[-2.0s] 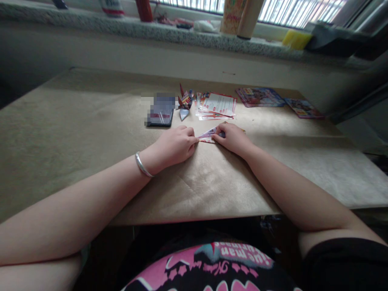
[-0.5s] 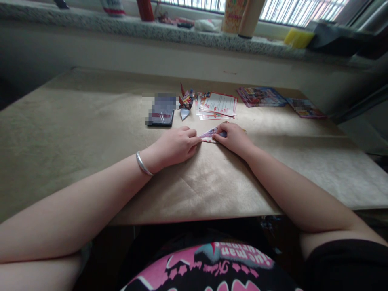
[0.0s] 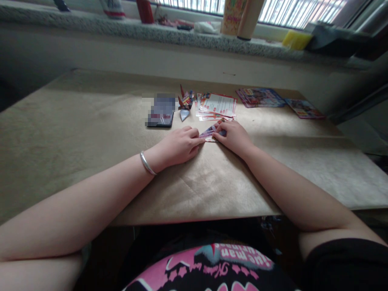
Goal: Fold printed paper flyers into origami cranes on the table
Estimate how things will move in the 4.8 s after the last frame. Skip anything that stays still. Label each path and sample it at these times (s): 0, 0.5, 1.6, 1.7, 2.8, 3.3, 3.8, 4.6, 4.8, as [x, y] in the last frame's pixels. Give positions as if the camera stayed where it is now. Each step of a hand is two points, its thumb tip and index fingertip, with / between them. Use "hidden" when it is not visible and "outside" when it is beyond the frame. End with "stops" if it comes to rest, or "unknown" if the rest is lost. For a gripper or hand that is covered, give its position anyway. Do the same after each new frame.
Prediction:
creased red-bordered printed flyer: [211, 133] [211, 132] [212, 129] [212, 128] [217, 128] [217, 129] [217, 130] [215, 125] [215, 125]
left hand: [200, 146]/[206, 143] [201, 147]/[207, 142] [199, 146]/[205, 143] [199, 147]/[206, 142] [204, 148]/[208, 142] [191, 144]/[196, 146] [186, 144]/[191, 148] [193, 144]/[200, 143] [194, 144]/[200, 143]
right hand: [214, 135]/[216, 135] [213, 136]/[214, 136] [215, 139]/[207, 142] [215, 138]/[208, 142] [235, 134]/[228, 138] [240, 134]/[234, 138] [243, 133]/[236, 138] [212, 143]/[201, 142] [211, 143]/[200, 141]

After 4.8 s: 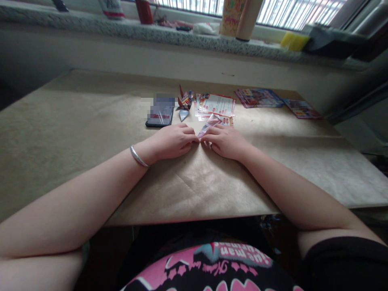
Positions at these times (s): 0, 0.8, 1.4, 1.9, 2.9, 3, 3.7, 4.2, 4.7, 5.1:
creased red-bordered printed flyer: [213, 124] [212, 128] [215, 128] [214, 129] [210, 132] [208, 132] [204, 140] [204, 141] [203, 142] [200, 142]
left hand: [192, 143]/[199, 143] [189, 142]/[196, 145] [187, 143]/[192, 147] [186, 145]/[191, 148] [192, 144]/[203, 147] [195, 148]/[205, 151] [199, 140]/[200, 122] [197, 138]/[193, 138] [196, 139]/[192, 140] [196, 136]/[189, 143]
right hand: [210, 143]/[199, 141] [227, 139]/[213, 141] [241, 133]/[229, 136] [244, 133]/[234, 135] [223, 135]/[219, 133] [220, 136]/[215, 132] [212, 143]/[202, 135] [213, 148]/[202, 138] [213, 150]/[206, 142] [210, 151]/[204, 139]

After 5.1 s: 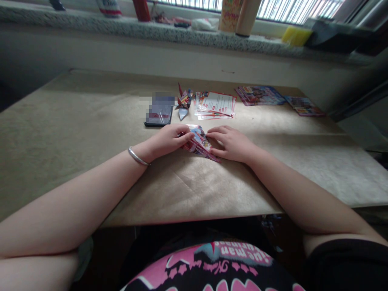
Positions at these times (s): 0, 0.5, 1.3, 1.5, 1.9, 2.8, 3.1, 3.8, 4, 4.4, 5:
left hand: [195, 136]/[188, 143] [195, 144]/[193, 143] [193, 146]/[195, 153] [196, 149]/[199, 151] [197, 148]/[199, 148] [197, 151]/[205, 137] [197, 151]/[202, 135] [193, 145]/[192, 131] [191, 144]/[189, 131] [188, 137]/[188, 132] [194, 144]/[195, 134]
right hand: [209, 150]/[204, 138] [211, 143]/[206, 134] [213, 139]/[207, 134] [210, 144]/[208, 132] [211, 140]/[209, 133] [221, 134]/[214, 125] [211, 144]/[205, 133] [221, 149]/[217, 126] [225, 151]/[219, 126] [230, 142]/[222, 121] [218, 146]/[212, 144]

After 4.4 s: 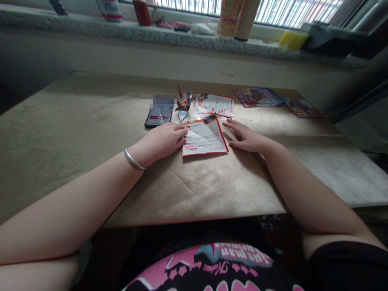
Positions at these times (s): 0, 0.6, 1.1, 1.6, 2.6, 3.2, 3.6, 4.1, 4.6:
creased red-bordered printed flyer: [204, 137] [204, 138] [215, 151] [212, 149] [207, 146] [206, 148] [205, 138] [205, 136] [201, 132]
left hand: [187, 139]/[188, 133] [194, 146]/[194, 135] [196, 147]/[201, 136] [194, 144]/[198, 130] [180, 135]/[181, 138] [179, 137]/[180, 141] [181, 133]/[178, 133] [198, 159]/[204, 146] [192, 145]/[199, 142]
right hand: [229, 143]/[221, 123] [217, 147]/[211, 145] [227, 136]/[224, 143] [225, 139]/[215, 131] [227, 137]/[227, 140] [232, 142]/[224, 144] [226, 137]/[225, 137] [224, 139]/[224, 139] [219, 142]/[217, 140]

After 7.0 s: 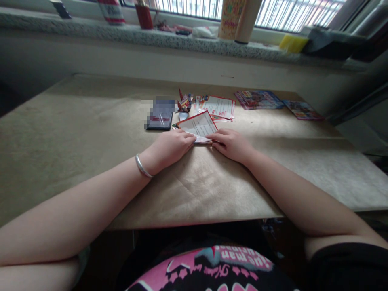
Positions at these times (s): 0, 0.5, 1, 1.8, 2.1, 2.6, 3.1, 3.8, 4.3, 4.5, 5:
left hand: [193, 143]/[195, 142] [193, 142]/[192, 141] [193, 143]/[189, 142] [192, 142]/[189, 140] [191, 144]/[198, 137] [191, 141]/[198, 136] [197, 145]/[206, 141] [203, 147]/[208, 140] [206, 152]/[209, 141] stops
right hand: [212, 143]/[206, 141] [213, 143]/[207, 144] [212, 141]/[207, 142] [213, 142]/[209, 144] [213, 143]/[210, 144] [213, 142]/[210, 144] [213, 142]/[207, 143] [215, 142]/[210, 144] [220, 142]/[214, 144] stops

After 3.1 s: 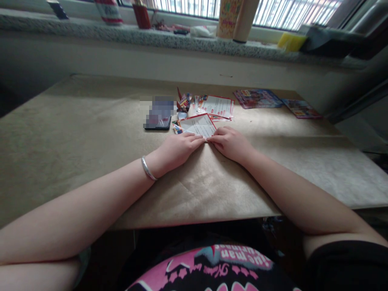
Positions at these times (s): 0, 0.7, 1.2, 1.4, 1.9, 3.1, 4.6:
left hand: [196, 145]/[205, 141] [202, 146]/[207, 140] [205, 151]/[208, 140] [205, 152]/[209, 140] [205, 151]/[211, 140] [204, 151]/[209, 140] [194, 146]/[195, 145]
right hand: [212, 142]/[206, 142] [214, 142]/[209, 143] [218, 141]/[213, 143] [220, 141]/[213, 143] [220, 143]/[212, 144] [232, 144]/[225, 147] [221, 144]/[216, 146]

